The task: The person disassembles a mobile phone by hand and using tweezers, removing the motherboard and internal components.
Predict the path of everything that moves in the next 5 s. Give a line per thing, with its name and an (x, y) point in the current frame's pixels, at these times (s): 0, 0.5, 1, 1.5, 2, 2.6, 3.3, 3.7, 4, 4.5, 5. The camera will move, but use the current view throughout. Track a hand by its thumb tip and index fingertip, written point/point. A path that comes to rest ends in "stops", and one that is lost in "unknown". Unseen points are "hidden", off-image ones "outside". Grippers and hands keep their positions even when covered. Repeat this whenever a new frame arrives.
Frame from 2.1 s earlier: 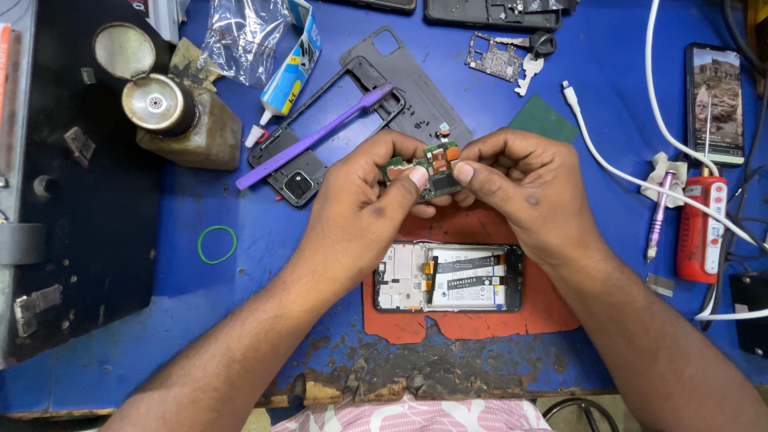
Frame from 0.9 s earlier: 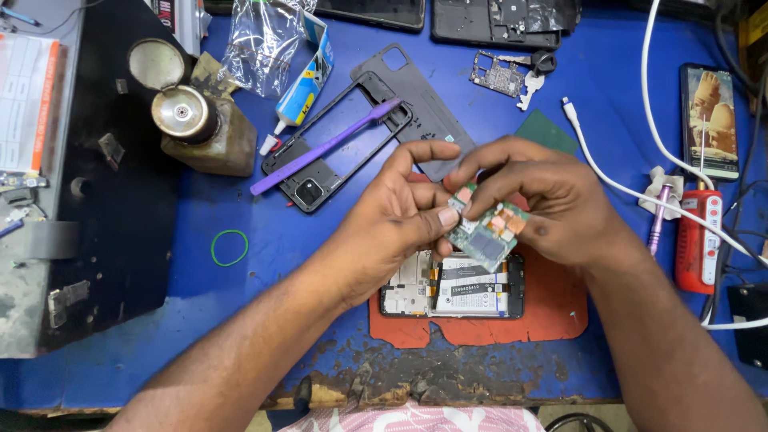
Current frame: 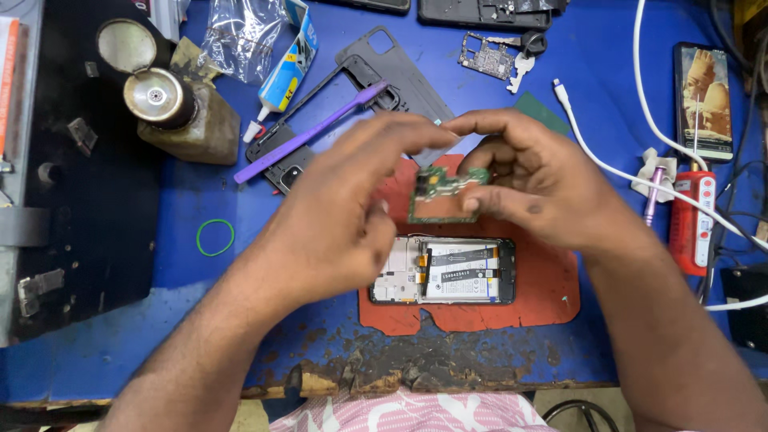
green phone motherboard: (446, 196) (456, 221) (463, 236) (397, 244) (361, 270) (395, 283) (399, 281) (401, 280) (405, 280) (405, 279) (408, 267)
left hand: (368, 207)/(446, 139) (435, 260)/(497, 167) (459, 286)/(514, 168) (409, 294)/(404, 188) (371, 309)/(355, 228) (404, 318)/(402, 239) (416, 322)/(409, 230) (400, 304)/(405, 230) (407, 300)/(414, 228) (407, 307)/(407, 238) (393, 328)/(380, 239)
right hand: (466, 198)/(453, 134) (471, 190)/(468, 130) (479, 195)/(482, 135) (441, 211)/(436, 177) (412, 255)/(397, 232) (419, 231)/(413, 210) (422, 231)/(413, 209) (425, 230)/(416, 208) (425, 229)/(414, 207) (422, 230)/(414, 210) (432, 228)/(420, 204)

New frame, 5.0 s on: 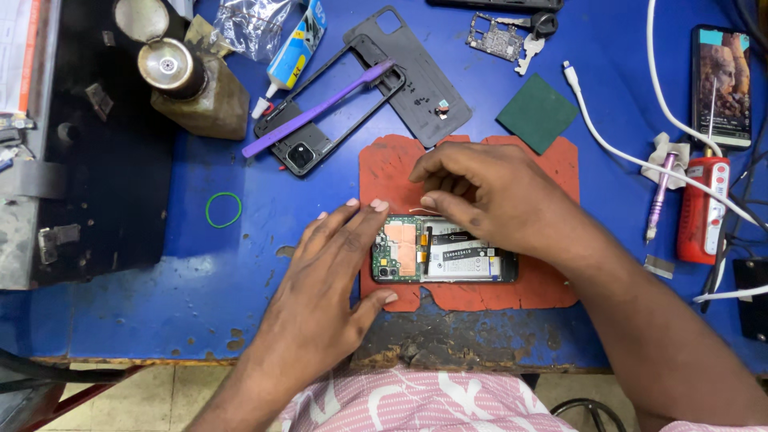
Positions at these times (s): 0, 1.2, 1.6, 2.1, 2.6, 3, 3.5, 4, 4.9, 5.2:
small black camera module: (439, 112) (439, 112) (447, 111) (452, 153) (440, 152) (440, 152) hidden hidden (396, 233) (397, 232)
left hand: (392, 297)/(381, 207) (413, 236)/(413, 199) (419, 226)/(414, 194) (421, 150)/(428, 119) (427, 155)/(427, 135) (429, 161)/(420, 145) (372, 99)/(367, 97) (374, 115)/(378, 104) (382, 146)/(392, 139) (383, 150)/(383, 147)
right hand: (433, 201)/(421, 177) (459, 110)/(457, 94) (466, 100)/(465, 91) (463, 143)/(456, 147) (456, 157)/(447, 149) (450, 149)/(448, 141) (408, 256)/(404, 237) (420, 257)/(397, 239) (427, 253)/(414, 235) (426, 264)/(415, 246)

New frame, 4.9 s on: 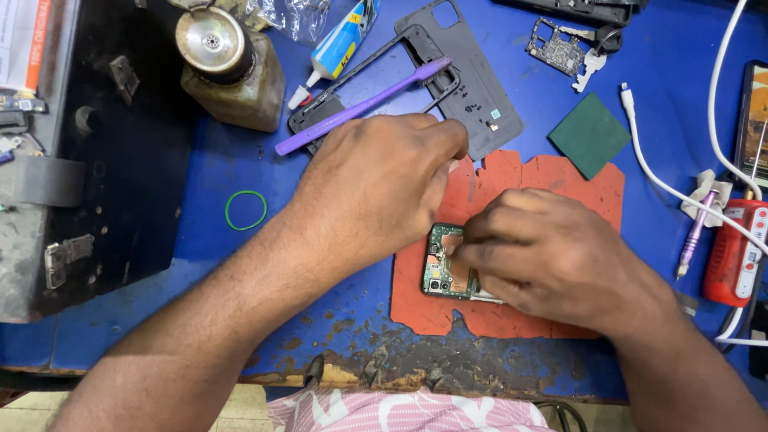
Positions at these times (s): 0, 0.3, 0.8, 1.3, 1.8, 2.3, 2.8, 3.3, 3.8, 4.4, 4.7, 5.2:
small camera module with flex connector: (493, 127) (493, 127) (493, 127) (493, 127) (493, 127) (493, 127) (492, 122) (504, 135) (474, 197) (438, 270) stops
left hand: (440, 163)/(450, 155) (439, 166)/(437, 162) (427, 241)/(433, 212) (425, 240)/(445, 197) (426, 243)/(436, 207) (425, 247)/(440, 202) (434, 263)/(455, 196) (423, 220)/(421, 199) (422, 181)/(416, 168) (418, 248)/(426, 226) (419, 256)/(423, 235) (412, 252)/(419, 235)
right hand: (471, 281)/(460, 262) (468, 293)/(457, 272) (471, 283)/(464, 263) (468, 288)/(456, 272) (456, 289)/(447, 268) (500, 249)/(480, 234) (507, 126)/(506, 110) (513, 141)/(522, 129) (454, 296)/(434, 278) (472, 289)/(452, 268) (470, 291)/(454, 271) (471, 291)/(457, 272)

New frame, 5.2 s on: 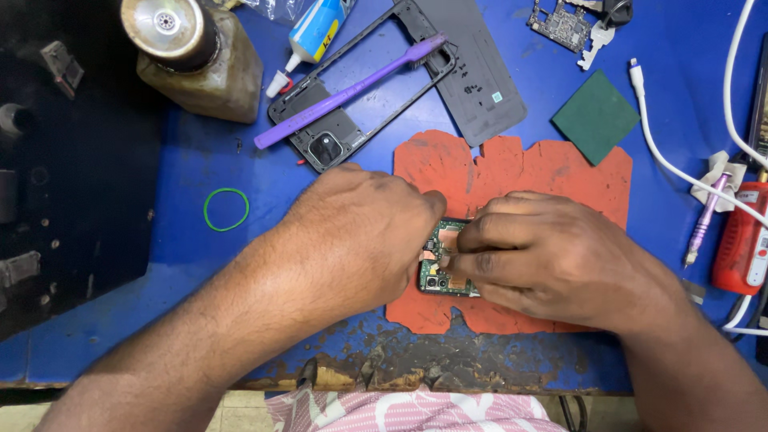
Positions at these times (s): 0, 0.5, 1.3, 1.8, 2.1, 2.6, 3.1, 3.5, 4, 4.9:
left hand: (406, 247)/(414, 228) (411, 246)/(414, 224) (416, 250)/(413, 224) (398, 237)/(409, 216) (401, 235)/(412, 215) (402, 239)/(410, 218) (413, 237)/(415, 213) (418, 231)/(413, 218) (433, 238)/(441, 227) (417, 284)/(429, 278)
right hand: (470, 290)/(455, 270) (447, 295)/(439, 278) (438, 279)/(437, 262) (464, 278)/(463, 262) (461, 287)/(451, 266) (460, 298)/(449, 276) (462, 304)/(449, 283) (519, 225)/(503, 204) (513, 247)/(499, 224) (538, 266)/(510, 262)

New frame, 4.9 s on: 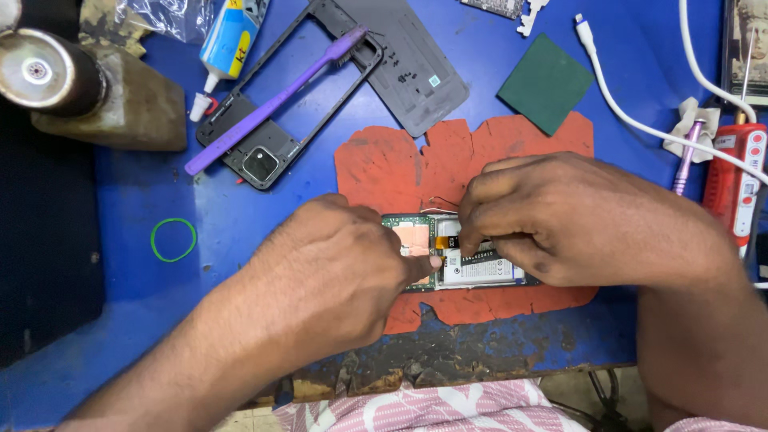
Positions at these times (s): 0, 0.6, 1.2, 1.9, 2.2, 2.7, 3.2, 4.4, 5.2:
left hand: (381, 284)/(395, 277) (392, 268)/(424, 251) (389, 268)/(420, 247) (395, 269)/(415, 253) (387, 271)/(388, 261) (373, 268)/(378, 261) (368, 273)/(378, 259) (368, 301)/(423, 270) (367, 299)/(416, 270)
right hand: (504, 250)/(474, 250) (510, 249)/(476, 246) (507, 237)/(466, 225) (505, 234)/(474, 228) (509, 254)/(450, 251) (486, 260)/(455, 252) (480, 265)/(446, 243) (472, 256)/(439, 236) (473, 250)/(442, 229)

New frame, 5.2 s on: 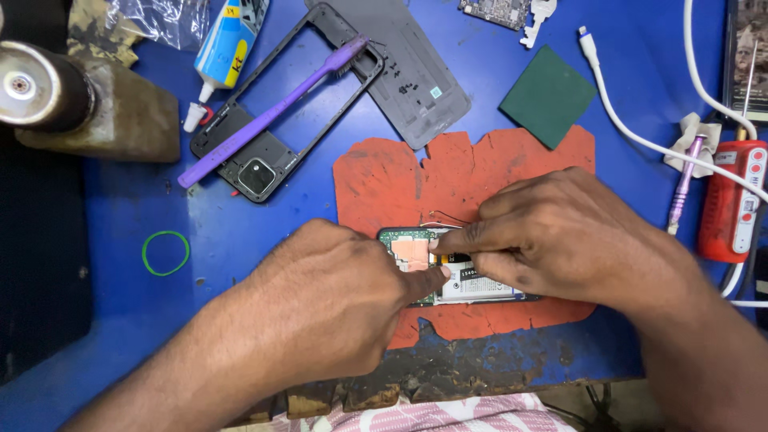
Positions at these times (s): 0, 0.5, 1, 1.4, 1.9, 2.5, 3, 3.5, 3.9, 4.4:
left hand: (372, 315)/(421, 285) (423, 333)/(397, 244) (401, 337)/(364, 249) (399, 333)/(365, 241) (395, 327)/(376, 235) (428, 238)/(417, 225) (429, 244)/(422, 226) (413, 246)/(424, 226) (391, 244)/(407, 226) (395, 249)/(412, 226)
right hand: (480, 266)/(449, 243) (545, 213)/(534, 190) (535, 237)/(517, 225) (527, 248)/(516, 235) (519, 260)/(506, 242) (510, 251)/(496, 236) (526, 254)/(482, 237) (494, 252)/(465, 228) (502, 250)/(454, 221) (502, 249)/(455, 232)

